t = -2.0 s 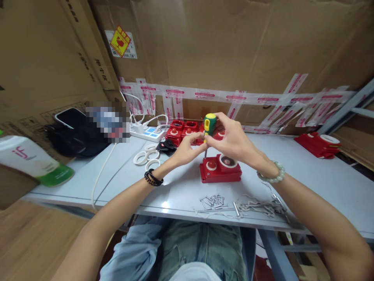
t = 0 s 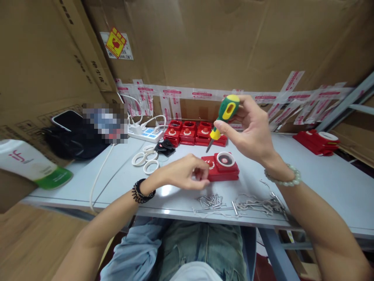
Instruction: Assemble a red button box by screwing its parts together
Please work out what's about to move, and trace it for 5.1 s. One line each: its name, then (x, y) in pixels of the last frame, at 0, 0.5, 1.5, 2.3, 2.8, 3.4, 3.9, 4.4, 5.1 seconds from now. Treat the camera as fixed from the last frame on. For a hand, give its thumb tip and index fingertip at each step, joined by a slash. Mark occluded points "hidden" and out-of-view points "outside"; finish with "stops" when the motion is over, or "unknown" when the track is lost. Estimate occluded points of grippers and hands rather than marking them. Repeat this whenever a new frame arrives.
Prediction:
green and yellow screwdriver: (224, 119) (209, 144) (206, 149) (210, 149) (208, 151) (204, 148) (207, 148) (207, 147) (211, 143)
left hand: (206, 183)/(201, 184) (207, 179)/(208, 160) (209, 179)/(208, 164) (210, 179)/(205, 165) (210, 179)/(204, 165) (210, 179)/(208, 164) (210, 179)/(208, 162) (211, 180)/(209, 161) (211, 156)/(211, 155)
right hand: (215, 123)/(222, 105) (205, 148)/(208, 132) (192, 138)/(204, 139) (203, 141)/(214, 144) (206, 143)/(205, 141) (208, 147)/(203, 146) (203, 145)/(201, 141) (204, 138)/(198, 138) (204, 141)/(201, 133)

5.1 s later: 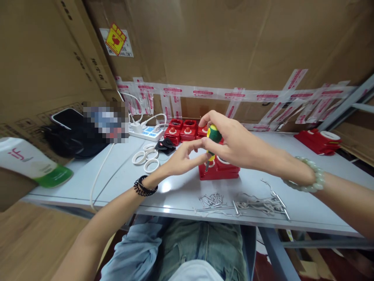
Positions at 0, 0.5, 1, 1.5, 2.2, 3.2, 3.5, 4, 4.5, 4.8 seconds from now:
green and yellow screwdriver: (213, 142) (212, 140) (208, 141) (214, 140) (215, 142) (213, 141) (213, 140) (221, 132) (239, 118) (255, 109)
left hand: (212, 155)/(213, 154) (214, 156)/(209, 150) (215, 158)/(207, 149) (215, 158)/(213, 154) (213, 165)/(210, 165) (211, 165)/(210, 164) (210, 174)/(208, 171) (210, 167)/(206, 165) (210, 172)/(205, 169) (214, 203)/(212, 199)
right hand: (206, 139)/(203, 132) (206, 141)/(205, 129) (208, 146)/(205, 135) (208, 145)/(206, 127) (215, 149)/(210, 131) (202, 149)/(207, 133) (206, 145)/(208, 130) (213, 140)/(212, 116) (227, 123)/(232, 100) (241, 114)/(252, 89)

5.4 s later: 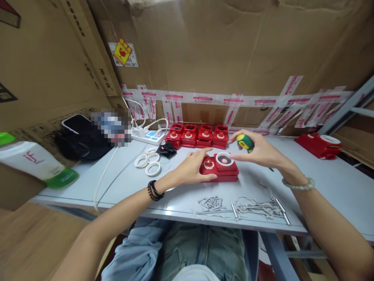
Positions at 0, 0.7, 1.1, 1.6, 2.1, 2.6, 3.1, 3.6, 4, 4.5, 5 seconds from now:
green and yellow screwdriver: (246, 144) (262, 137) (266, 134) (264, 135) (261, 135) (255, 139) (249, 144) (242, 151) (237, 156) stops
red box cover with knob: (219, 165) (235, 142) (239, 134) (238, 135) (237, 137) (230, 141) (215, 143) (224, 159) (212, 145) stops
white plastic ring: (224, 159) (244, 137) (249, 130) (246, 131) (245, 132) (238, 137) (229, 142) (229, 153) (224, 151) (221, 154) (222, 155)
black socket insert: (224, 160) (224, 160) (223, 164) (171, 156) (151, 153) (169, 147) (165, 147) stops
left hand: (216, 178)/(214, 149) (215, 158)/(211, 144) (232, 170)/(232, 162) (180, 161)/(180, 155) (159, 156)/(160, 146) (177, 145)/(176, 137) (227, 159)/(217, 137) (222, 166)/(223, 141) (214, 157)/(213, 139) (214, 145)/(215, 142) (218, 152)/(213, 141)
right hand: (229, 156)/(232, 143) (242, 153)/(244, 133) (243, 144)/(249, 128) (241, 145)/(247, 130) (240, 146)/(246, 131) (234, 151)/(239, 133) (227, 153)/(232, 139) (228, 145)/(223, 147) (222, 161)/(222, 145) (223, 154)/(224, 156) (220, 164)/(219, 143)

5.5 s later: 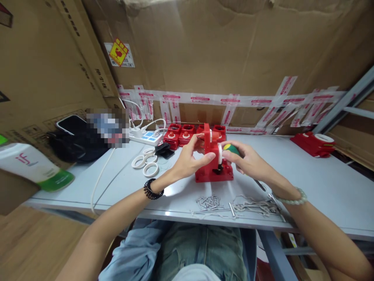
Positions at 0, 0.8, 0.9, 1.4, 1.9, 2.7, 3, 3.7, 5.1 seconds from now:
green and yellow screwdriver: (233, 152) (230, 157) (224, 163) (227, 153) (231, 159) (143, 155) (196, 139) (234, 154) (225, 161)
red box cover with knob: (210, 148) (207, 151) (204, 153) (204, 148) (199, 144) (129, 115) (161, 129) (216, 157) (206, 169)
white plastic ring: (220, 154) (216, 156) (213, 158) (214, 153) (218, 153) (157, 158) (142, 159) stops
left hand: (216, 154)/(211, 140) (208, 140)/(211, 149) (206, 136)/(213, 150) (207, 139)/(211, 147) (198, 131)/(205, 139) (116, 108)/(139, 111) (163, 126)/(158, 118) (223, 170)/(209, 147) (200, 184)/(203, 161)
right hand: (220, 152)/(219, 150) (222, 165)/(216, 150) (223, 164)/(211, 156) (217, 153)/(216, 153) (222, 162)/(216, 147) (144, 161)/(145, 150) (192, 145)/(194, 141) (225, 171)/(218, 149) (221, 165)/(219, 159)

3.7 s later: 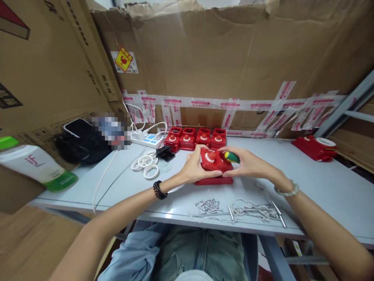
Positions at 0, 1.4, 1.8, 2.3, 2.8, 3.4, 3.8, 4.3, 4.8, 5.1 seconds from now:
green and yellow screwdriver: (232, 158) (222, 165) (237, 172) stops
red box cover with knob: (214, 160) (205, 171) (204, 164) (212, 165) (222, 158) (223, 157) (228, 165) (228, 170) stops
white plastic ring: (146, 161) (146, 161) (146, 161) (146, 161) (148, 158) (149, 155) (210, 159) (211, 166) stops
left hand: (222, 173)/(208, 150) (199, 187)/(203, 164) (202, 181)/(204, 157) (210, 187)/(209, 154) (165, 155)/(160, 152) (158, 159)/(156, 150) (214, 170)/(215, 149) (218, 184)/(215, 154) (216, 185)/(214, 155) (215, 186)/(216, 155)
right hand: (223, 174)/(217, 152) (220, 168)/(219, 162) (225, 160)/(219, 150) (213, 182)/(214, 154) (219, 172)/(224, 147) (220, 171)/(226, 145) (216, 182)/(232, 148) (215, 190)/(234, 155) (214, 189)/(231, 155) (214, 191)/(229, 155)

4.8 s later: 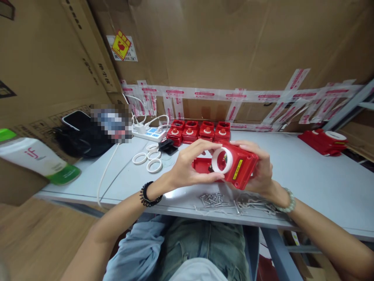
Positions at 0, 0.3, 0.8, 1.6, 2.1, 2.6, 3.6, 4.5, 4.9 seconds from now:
red box cover with knob: (237, 165) (237, 166) (234, 165) (234, 166) (233, 163) (231, 166) (231, 161) stops
left hand: (226, 180)/(224, 147) (225, 180)/(226, 148) (214, 172)/(233, 154) (224, 178)/(230, 145) (223, 176)/(225, 144) (221, 176)/(226, 144) (220, 175)/(222, 138) (218, 175)/(225, 152) (218, 173)/(223, 145)
right hand: (221, 184)/(243, 148) (222, 185)/(241, 148) (222, 186)/(240, 147) (220, 187)/(240, 148) (219, 183)/(240, 147) stops

